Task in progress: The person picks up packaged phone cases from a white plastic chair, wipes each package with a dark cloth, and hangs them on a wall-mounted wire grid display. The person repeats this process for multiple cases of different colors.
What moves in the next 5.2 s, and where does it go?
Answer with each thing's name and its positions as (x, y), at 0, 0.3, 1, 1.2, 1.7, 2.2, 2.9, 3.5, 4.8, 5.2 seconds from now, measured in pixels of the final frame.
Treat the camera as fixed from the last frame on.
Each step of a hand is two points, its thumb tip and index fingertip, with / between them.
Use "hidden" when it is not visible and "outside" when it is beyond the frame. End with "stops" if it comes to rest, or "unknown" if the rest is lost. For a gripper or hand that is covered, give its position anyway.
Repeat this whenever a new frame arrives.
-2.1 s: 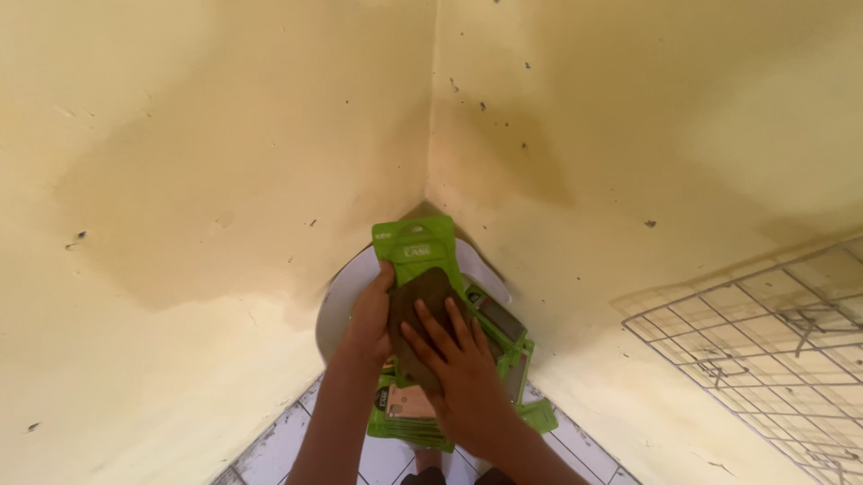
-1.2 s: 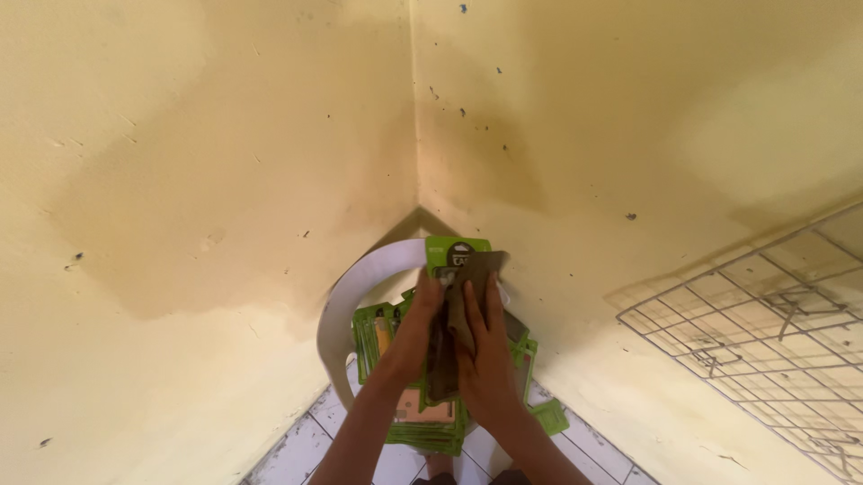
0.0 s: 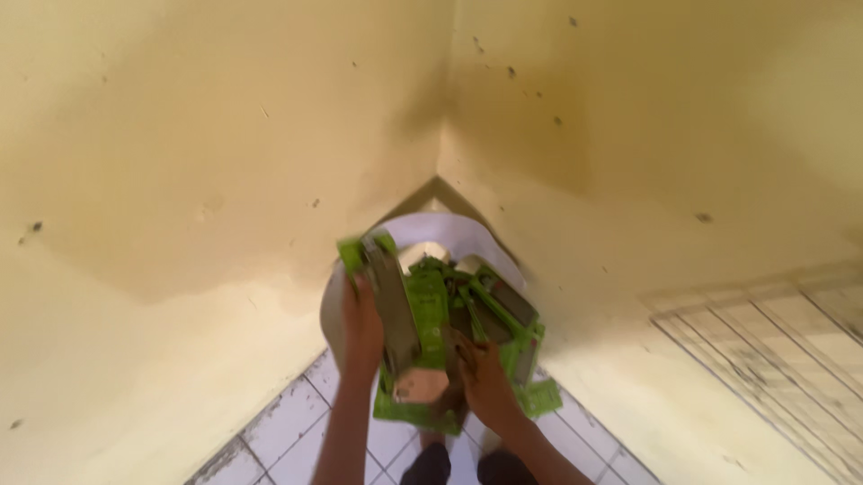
dark cleaning cloth: (460, 361) (461, 312) (445, 337) stops
gray phone case in green package: (388, 307) (408, 396) (467, 400) (508, 412) outside hidden hidden hidden hidden hidden
left hand: (361, 278)/(363, 271) (379, 370)/(382, 366) (440, 366)/(446, 365) (480, 371)/(476, 369) outside unknown
right hand: (461, 361)/(480, 337) (459, 326)/(459, 308) (504, 367)/(496, 369) (553, 408)/(546, 393) outside unknown

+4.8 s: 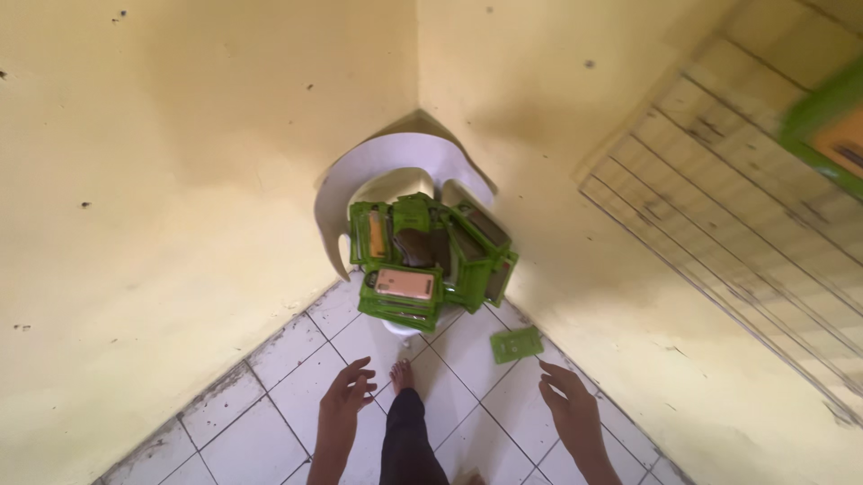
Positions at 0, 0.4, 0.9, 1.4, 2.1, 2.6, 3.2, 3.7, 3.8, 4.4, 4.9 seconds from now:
dark cleaning cloth: (421, 247) (421, 247) (418, 244) (437, 253) (436, 272) (453, 193) (416, 155) (383, 176) (377, 183) (369, 206) (371, 233)
black Keep Calm phone case in green package: (411, 222) (411, 222) (411, 222) (413, 237) (425, 228) (392, 209) (402, 237) (388, 256) (381, 250) (374, 239) (378, 202)
left hand: (363, 377)/(367, 360) (373, 303)/(378, 291) (398, 241)/(392, 230) (402, 226)/(389, 211) (384, 252)/(380, 243) (331, 231)/(348, 204) (386, 240)/(384, 198) (378, 244)/(385, 209) (370, 242)/(379, 206) (329, 169)/(367, 177) (347, 153)/(384, 155)
right hand: (541, 384)/(543, 363) (456, 301)/(458, 287) (407, 270)/(427, 246) (433, 267)/(438, 262) (460, 242)/(456, 242) (414, 194)/(431, 173) (407, 198)/(425, 135) (381, 229)/(353, 179) (380, 233)/(354, 183) (360, 257)/(332, 210) (346, 295)/(336, 246)

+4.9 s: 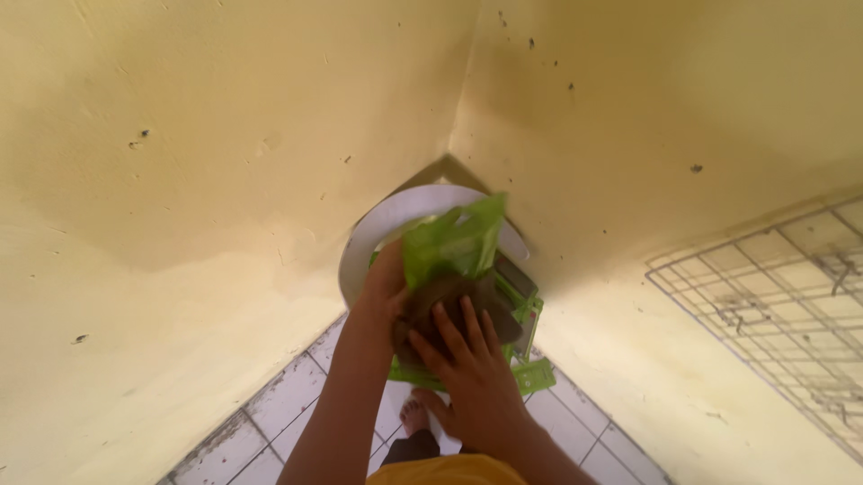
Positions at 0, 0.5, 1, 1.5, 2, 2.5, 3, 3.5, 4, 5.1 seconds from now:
dark cleaning cloth: (452, 314) (477, 272) (488, 308) (516, 339) (465, 314) (538, 253) (449, 297) (469, 320) (457, 264) (519, 325)
black Keep Calm phone case in green package: (454, 276) (453, 238) (436, 253) (469, 276) (447, 280) (464, 325) (438, 297) (400, 292) (430, 340) (625, 484)
left hand: (421, 224)/(457, 224) (417, 217)/(461, 221) (409, 223)/(443, 220) (454, 249)/(458, 251) (420, 260)/(445, 230) (427, 265)/(459, 269) (392, 245)/(435, 246) (353, 255)/(386, 250) (397, 319)/(426, 323) (619, 442)/(619, 424)
right hand: (428, 387)/(418, 334) (459, 319)/(444, 273) (464, 372)/(448, 337) (505, 319)/(504, 309) (455, 356)/(467, 304) (517, 291)/(515, 251) (429, 357)/(414, 307) (470, 366)/(457, 330) (453, 302)/(456, 282) (674, 480)/(652, 469)

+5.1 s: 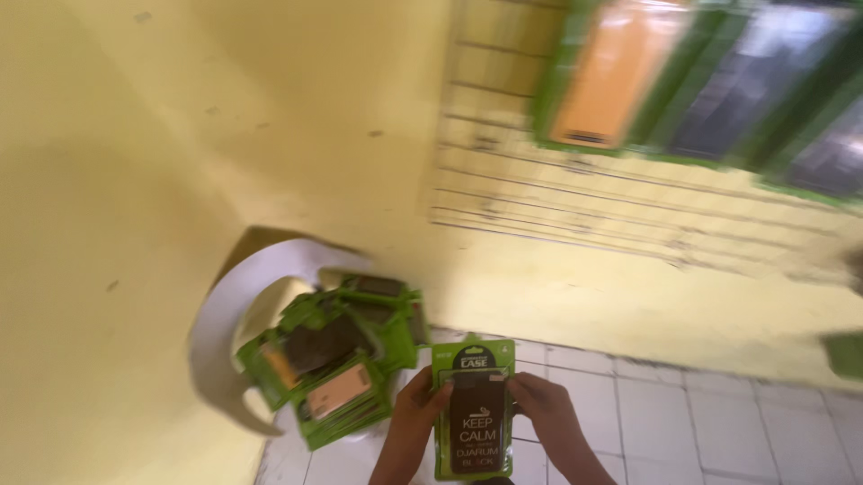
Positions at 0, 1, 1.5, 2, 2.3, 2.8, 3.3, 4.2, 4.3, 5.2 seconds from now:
black Keep Calm phone case in green package: (473, 415) outside outside outside outside outside outside outside outside outside
left hand: (449, 387)/(452, 369) outside outside outside outside outside outside outside outside outside
right hand: (512, 384)/(499, 385) outside outside outside unknown

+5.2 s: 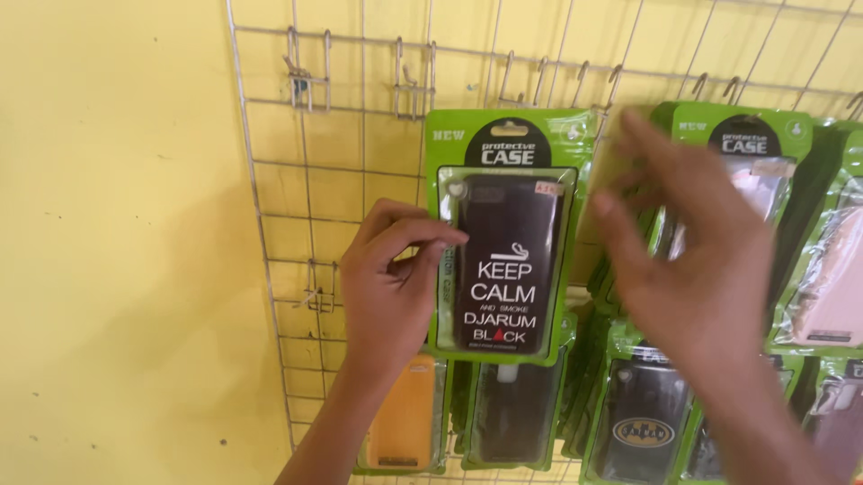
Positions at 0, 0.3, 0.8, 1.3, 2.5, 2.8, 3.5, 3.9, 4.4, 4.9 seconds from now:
black Keep Calm phone case in green package: (504, 240) (503, 196) (501, 193) (503, 192) hidden hidden hidden hidden hidden hidden
left hand: (443, 242)/(457, 234) (452, 191)/(462, 181) (454, 187)/(464, 178) (459, 226)/(437, 199) outside outside outside outside outside outside
right hand: (605, 198)/(621, 126) (556, 203)/(569, 129) (546, 201)/(560, 130) (544, 220)/(564, 148) outside outside outside outside outside outside

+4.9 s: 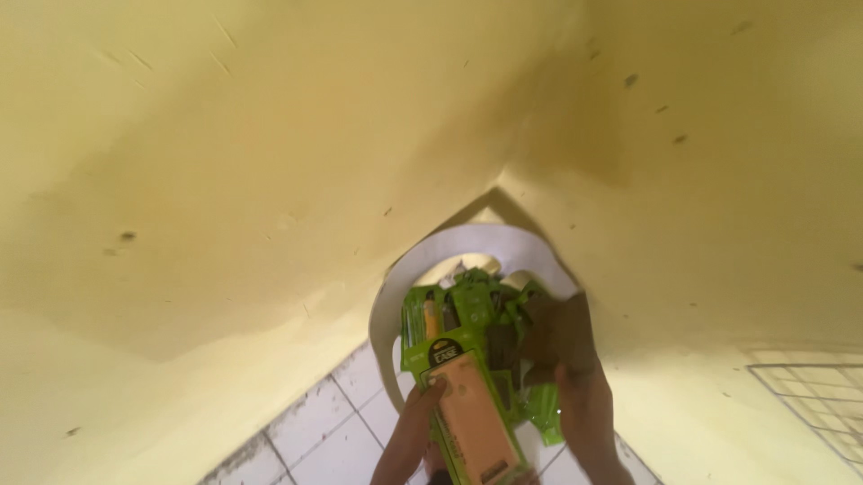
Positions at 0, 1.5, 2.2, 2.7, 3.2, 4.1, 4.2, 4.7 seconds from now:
dark cleaning cloth: (558, 337) (584, 397) (618, 387) (723, 385) (553, 431) (640, 443) (630, 431) (537, 346)
peach phone case in green package: (468, 411) (554, 462) (581, 444) (546, 448) (505, 403) (535, 387) (526, 379) (434, 405)
left hand: (436, 381)/(448, 382) (554, 384)/(577, 381) (599, 397)/(578, 340) (533, 389)/(570, 402) (494, 335)/(531, 337) (482, 346)/(497, 343) (478, 352)/(487, 348) (410, 383)/(409, 385)
right hand: (558, 368)/(562, 357) (592, 446)/(604, 389) (600, 418)/(580, 387) (699, 398)/(676, 395) outside/(541, 417) (594, 450)/(604, 422) (587, 439)/(586, 413) (524, 358)/(528, 363)

